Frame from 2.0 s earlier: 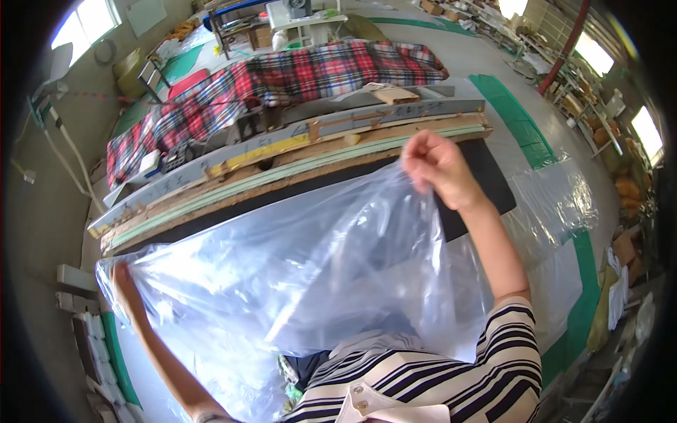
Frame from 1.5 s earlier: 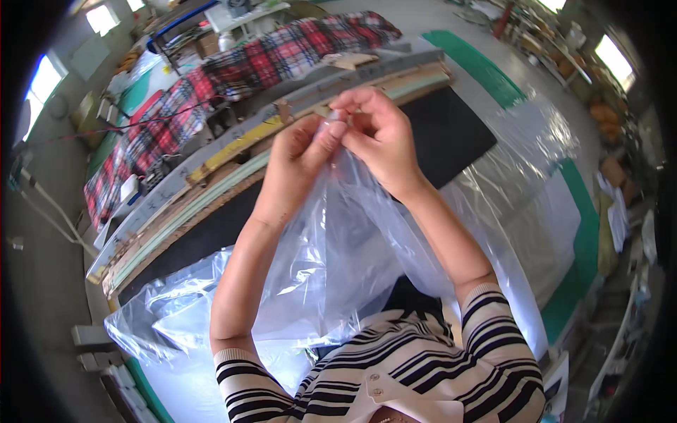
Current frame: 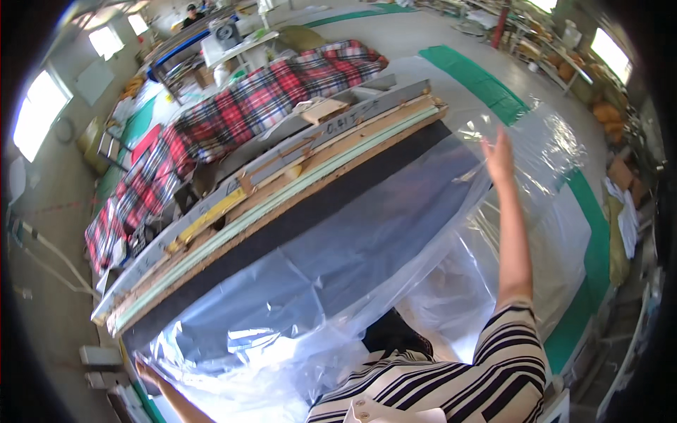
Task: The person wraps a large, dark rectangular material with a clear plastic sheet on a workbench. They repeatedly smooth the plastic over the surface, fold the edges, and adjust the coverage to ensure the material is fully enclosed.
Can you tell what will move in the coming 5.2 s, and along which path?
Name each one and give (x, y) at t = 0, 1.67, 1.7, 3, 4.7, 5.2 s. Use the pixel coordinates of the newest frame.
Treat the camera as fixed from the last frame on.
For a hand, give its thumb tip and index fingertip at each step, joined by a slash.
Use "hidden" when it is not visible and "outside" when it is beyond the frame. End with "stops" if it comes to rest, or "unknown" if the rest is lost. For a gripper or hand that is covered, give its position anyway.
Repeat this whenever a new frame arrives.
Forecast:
clear plastic sheet: (317, 286) (286, 329) (288, 329) (330, 304) (252, 316) (248, 318)
left hand: (136, 358)/(136, 354) (138, 349)/(142, 352) (138, 351)/(142, 353) (141, 362)/(143, 367) (100, 350)/(101, 349) (116, 335)/(116, 333)
right hand: (483, 139)/(495, 128) (452, 273)/(471, 257) (477, 256)/(508, 238) (459, 174)/(461, 159) unknown

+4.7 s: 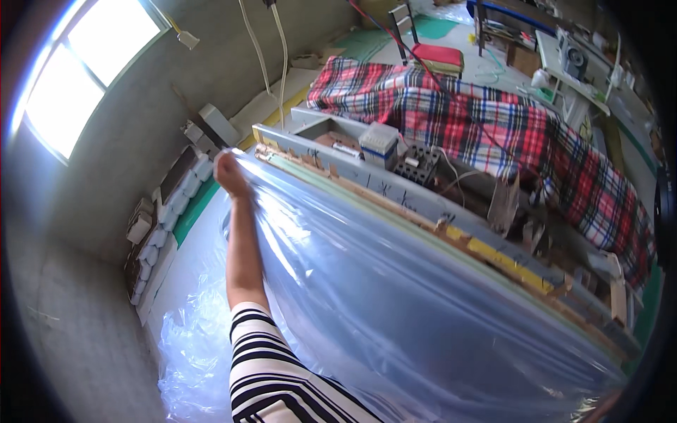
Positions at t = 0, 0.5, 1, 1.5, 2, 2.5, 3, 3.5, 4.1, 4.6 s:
clear plastic sheet: (391, 307) (377, 292) (427, 316) (345, 371) (365, 372) (329, 360) (398, 365) (310, 356) stops
left hand: (228, 154)/(230, 154) (260, 156)/(261, 153) (249, 167)/(252, 161) (350, 367)/(367, 359) (384, 349)/(388, 332) (176, 319)/(178, 311) (355, 363)/(370, 353) (403, 396)/(419, 402) outside (458, 222)/(462, 213)

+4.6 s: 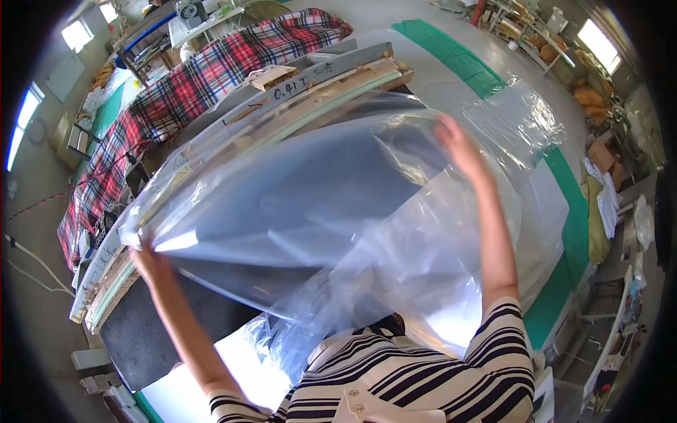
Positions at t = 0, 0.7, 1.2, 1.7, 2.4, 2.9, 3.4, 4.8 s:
clear plastic sheet: (280, 344) (280, 344) (280, 344) (280, 344) (254, 395) (259, 367) (236, 385) (249, 371)
clear plastic sheet: (338, 217) (288, 242) (230, 293) (210, 304) (177, 337) stops
left hand: (134, 225)/(137, 217) (154, 341)/(143, 333) (144, 344)/(133, 341) (145, 339)/(133, 336) (271, 399)/(267, 395) (247, 386)/(245, 383) (229, 386)/(229, 383) (288, 387)/(272, 371)
right hand: (440, 127)/(440, 113) (406, 115)/(412, 105) (415, 109)/(411, 94) (280, 312)/(278, 302) (242, 371)/(215, 339) (193, 328)/(154, 272) (226, 378)/(205, 366) (294, 320)/(297, 317)

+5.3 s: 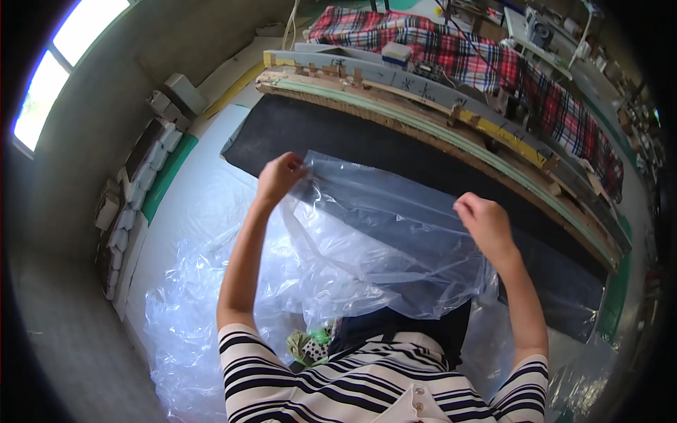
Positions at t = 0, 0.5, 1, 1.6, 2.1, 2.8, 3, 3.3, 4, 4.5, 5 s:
clear plastic sheet: (360, 249) (330, 250) (358, 256) (308, 231) (306, 232) (302, 233) (310, 232) (383, 257) (414, 278) (421, 293) (465, 324)
clear plastic sheet: (518, 270) (456, 241) (522, 245) (525, 283) (537, 267) (458, 243) (464, 235) (506, 244) (499, 266) (496, 270) (494, 263)
left hand: (304, 170)/(298, 165) (309, 169)/(305, 166) (312, 150)/(319, 153) (268, 124)/(261, 126) (255, 132)/(250, 133) (269, 121)/(266, 127) (272, 120)/(268, 126) (271, 122)/(268, 128) (255, 122)/(249, 120) (258, 120)/(255, 122) (250, 122)/(245, 122)
right hand: (460, 209)/(463, 208) (322, 170)/(326, 161) (324, 149)/(322, 147) (589, 307)/(597, 307) (596, 289)/(604, 283) (455, 323)/(454, 307) (421, 280)/(426, 274) (511, 337)/(508, 334) (542, 366)/(542, 355) (517, 373)/(516, 367) outside

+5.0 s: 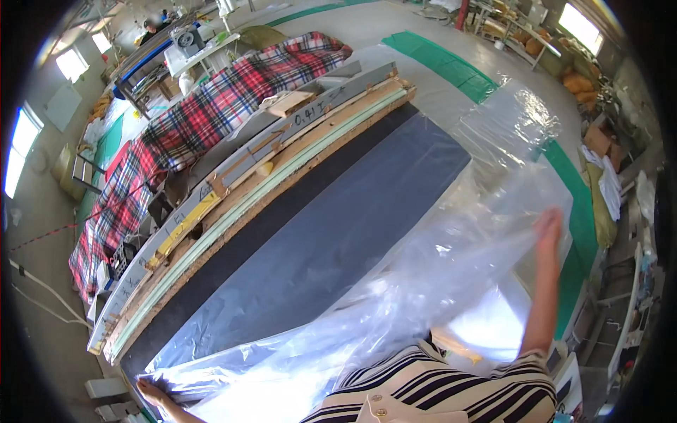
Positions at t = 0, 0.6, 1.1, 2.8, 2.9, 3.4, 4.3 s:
clear plastic sheet: (354, 328) (341, 296) (340, 302) (295, 339) (295, 339) (300, 341) (312, 300)
clear plastic sheet: (333, 238) (342, 239) (345, 233) (326, 247) (326, 247) (327, 249) (348, 230)
left hand: (137, 380)/(137, 382) (147, 383)/(146, 385) (144, 382)/(144, 384) (149, 390)/(153, 394) stops
right hand: (552, 213)/(547, 216) (452, 141)/(459, 126) (454, 160)/(446, 156) (482, 177)/(477, 166) (485, 179)/(480, 168) (485, 183)/(485, 181) (415, 171)/(419, 155)

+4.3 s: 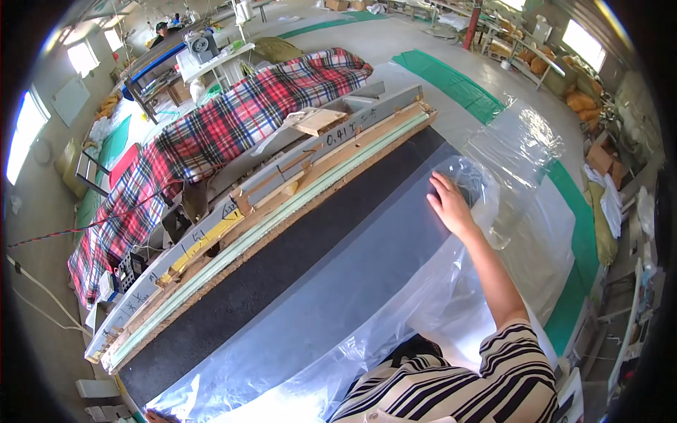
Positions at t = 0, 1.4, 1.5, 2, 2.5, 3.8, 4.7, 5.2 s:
clear plastic sheet: (328, 323) (250, 325) (250, 323) (253, 335) (292, 360) (286, 378) (283, 380) (296, 370)
clear plastic sheet: (365, 254) hidden hidden hidden (422, 201) (385, 257) (346, 255) (330, 251)
left hand: (147, 411)/(154, 414) (124, 356)/(124, 361) (125, 354)/(123, 360) (122, 332)/(99, 331) (141, 380)/(117, 359) (187, 385)/(184, 382) (142, 386)/(142, 388) (143, 381)/(142, 384)
right hand: (431, 196)/(435, 179) (435, 123)/(436, 120) (438, 130)/(439, 127) (480, 96)/(478, 92) (319, 251)/(319, 252) (353, 289)/(352, 266) (424, 277)/(410, 274) (448, 282)/(446, 276)

